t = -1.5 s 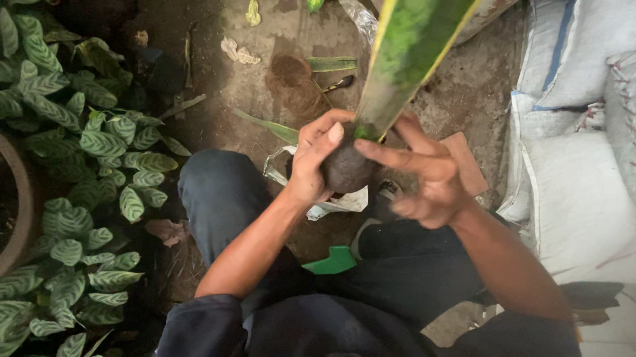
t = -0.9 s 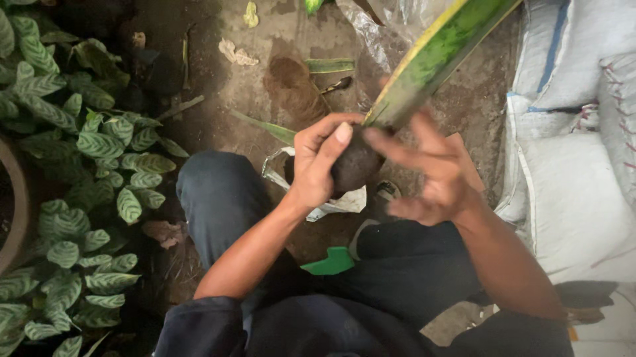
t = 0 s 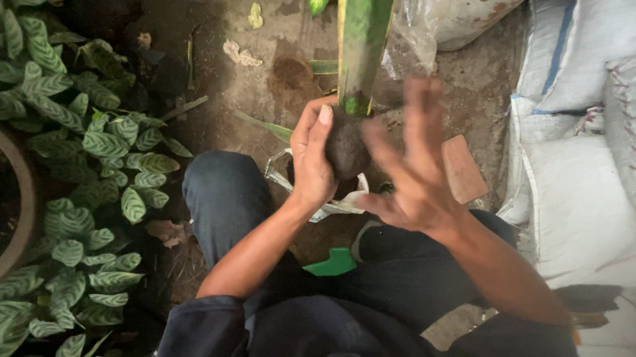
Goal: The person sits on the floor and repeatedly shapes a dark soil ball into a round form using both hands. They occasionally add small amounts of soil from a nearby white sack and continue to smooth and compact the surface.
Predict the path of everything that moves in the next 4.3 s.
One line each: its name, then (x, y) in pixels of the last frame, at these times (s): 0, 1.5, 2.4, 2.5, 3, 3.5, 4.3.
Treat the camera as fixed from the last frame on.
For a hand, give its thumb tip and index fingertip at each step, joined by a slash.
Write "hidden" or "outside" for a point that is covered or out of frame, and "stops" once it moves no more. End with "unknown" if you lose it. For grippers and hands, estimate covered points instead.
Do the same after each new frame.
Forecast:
dark soil ball with snake plant leaf: (348, 146) (352, 171) (358, 162) (359, 164) (367, 161) (362, 159) (362, 156)
left hand: (325, 113)/(344, 103) (348, 144)/(358, 127) (319, 112)/(372, 118) (314, 114)/(362, 122) (361, 137)/(375, 128) (350, 130)/(366, 122) (328, 124)/(363, 119)
right hand: (360, 201)/(380, 128) (332, 224)/(370, 152) (338, 211)/(407, 150) (329, 209)/(396, 142) (379, 234)/(464, 161) (343, 212)/(380, 150) (350, 223)/(398, 162)

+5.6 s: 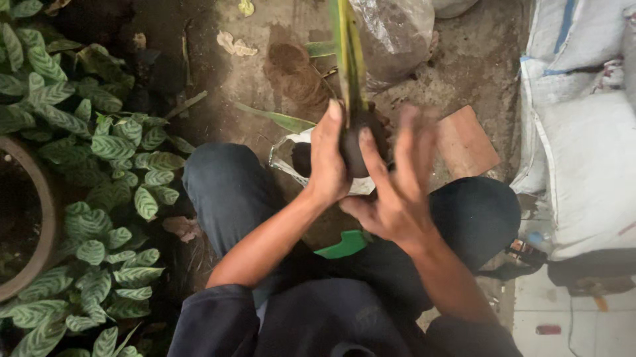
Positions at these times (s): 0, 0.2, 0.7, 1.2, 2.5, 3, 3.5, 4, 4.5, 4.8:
dark soil ball with snake plant leaf: (361, 146) (363, 151) (357, 154) (373, 160) (358, 157) (358, 159) (358, 137) (357, 133) stops
left hand: (333, 105)/(369, 111) (329, 107)/(377, 108) (305, 102)/(375, 111) (320, 100)/(387, 110) (337, 107)/(383, 124) (327, 92)/(377, 110) (324, 86)/(368, 108) (341, 92)/(355, 102) (335, 91)/(346, 99) (328, 91)/(349, 99)
right hand: (341, 198)/(378, 131) (343, 203)/(380, 138) (332, 203)/(375, 138) (345, 198)/(410, 136) (346, 210)/(382, 142) (346, 207)/(386, 135) (404, 205)/(481, 147) (351, 202)/(390, 139) (348, 196)/(369, 133) (350, 205)/(374, 140)

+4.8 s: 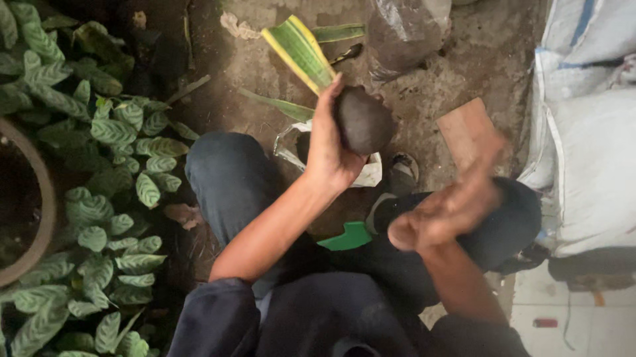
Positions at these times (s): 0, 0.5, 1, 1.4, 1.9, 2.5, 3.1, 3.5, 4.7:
dark soil ball with snake plant leaf: (364, 121) (378, 123) (379, 121) (383, 122) (382, 127) (371, 131) (364, 132) (365, 142) (426, 126)
left hand: (336, 80)/(357, 88) (355, 91)/(367, 98) (357, 95)/(354, 84) (354, 91)/(364, 89) (358, 90)/(395, 106) (348, 99)/(387, 107) (346, 107)/(388, 114) (349, 103)/(395, 107) (352, 113)/(417, 180)
right hand: (356, 198)/(384, 132) (358, 174)/(389, 117) (367, 173)/(411, 112) (359, 169)/(398, 112) (364, 186)/(407, 133) (367, 199)/(405, 134) (355, 198)/(400, 135) (381, 198)/(428, 131) (402, 154)/(458, 103)

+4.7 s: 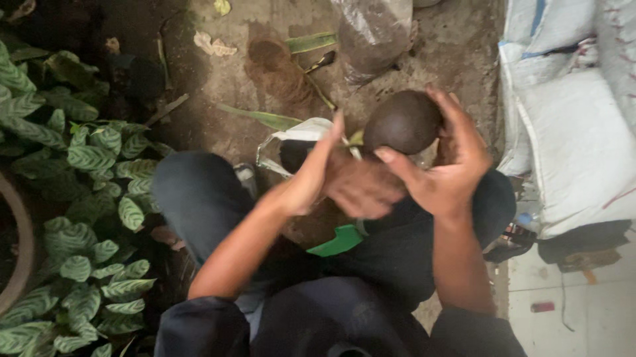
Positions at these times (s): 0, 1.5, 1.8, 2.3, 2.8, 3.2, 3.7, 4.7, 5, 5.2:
dark soil ball with snake plant leaf: (402, 123) (351, 148) (346, 147) (348, 160) (352, 161) (360, 170) (353, 168) (364, 171) stops
left hand: (328, 116)/(399, 175) (370, 165)/(350, 112) (370, 171)/(348, 111) (363, 190)/(365, 129) (367, 188)/(363, 131) (367, 202)/(371, 139) (369, 203)/(371, 139) (367, 201)/(381, 144) stops
right hand: (382, 153)/(430, 98) (334, 205)/(356, 147) (355, 200)/(394, 143) (388, 221)/(387, 151) (361, 224)/(373, 168) (347, 233)/(359, 157) (347, 234)/(364, 154) (355, 242)/(359, 172) (359, 244)/(363, 169) (355, 238)/(363, 166)

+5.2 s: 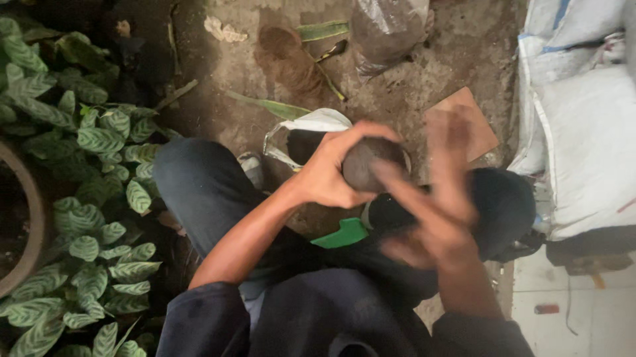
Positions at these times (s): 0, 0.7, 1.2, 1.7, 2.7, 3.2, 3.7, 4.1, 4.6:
dark soil ball with snake plant leaf: (374, 165) (362, 172) (349, 176) (350, 169) (339, 155) (341, 155) (341, 142) (347, 134) (272, 107)
left hand: (373, 194)/(393, 138) (373, 201)/(385, 144) (357, 212)/(377, 157) (352, 224)/(375, 154) (315, 169)/(393, 114) (323, 170)/(396, 126) (325, 147)/(367, 95) (327, 104)/(362, 93) (290, 122)/(280, 75)
right hand: (358, 231)/(369, 158) (361, 222)/(384, 161) (355, 240)/(372, 154) (322, 233)/(363, 152) (344, 189)/(387, 115) (366, 196)/(386, 127) (433, 146)/(434, 132) (399, 148)/(403, 138) (345, 158)/(340, 153)

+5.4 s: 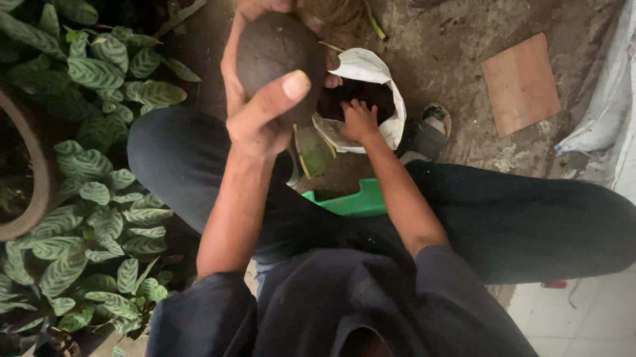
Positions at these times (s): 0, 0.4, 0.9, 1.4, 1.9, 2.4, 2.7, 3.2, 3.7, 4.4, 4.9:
dark soil ball with snake plant leaf: (280, 65) (276, 61) (266, 59) (267, 55) (269, 56) (268, 54) (268, 54) (279, 60) stops
left hand: (296, 87)/(286, 6) (288, 81)/(280, 14) (266, 71)/(274, 11) (258, 55)/(286, 19) (262, 53)/(291, 20) (256, 52)/(290, 22) (258, 49)/(293, 23) (276, 68)/(300, 26) (277, 59)/(303, 29) (284, 57)/(309, 24) (280, 57)/(310, 33)
right hand: (329, 124)/(340, 98) (326, 113)/(329, 88) (317, 99)/(322, 81) (348, 86)/(348, 86) (339, 103)/(347, 89) (346, 104)/(347, 92) (346, 111)/(342, 102) (342, 109)/(344, 100) (356, 111)/(349, 97) (349, 110)/(355, 98) (359, 91)/(369, 76)

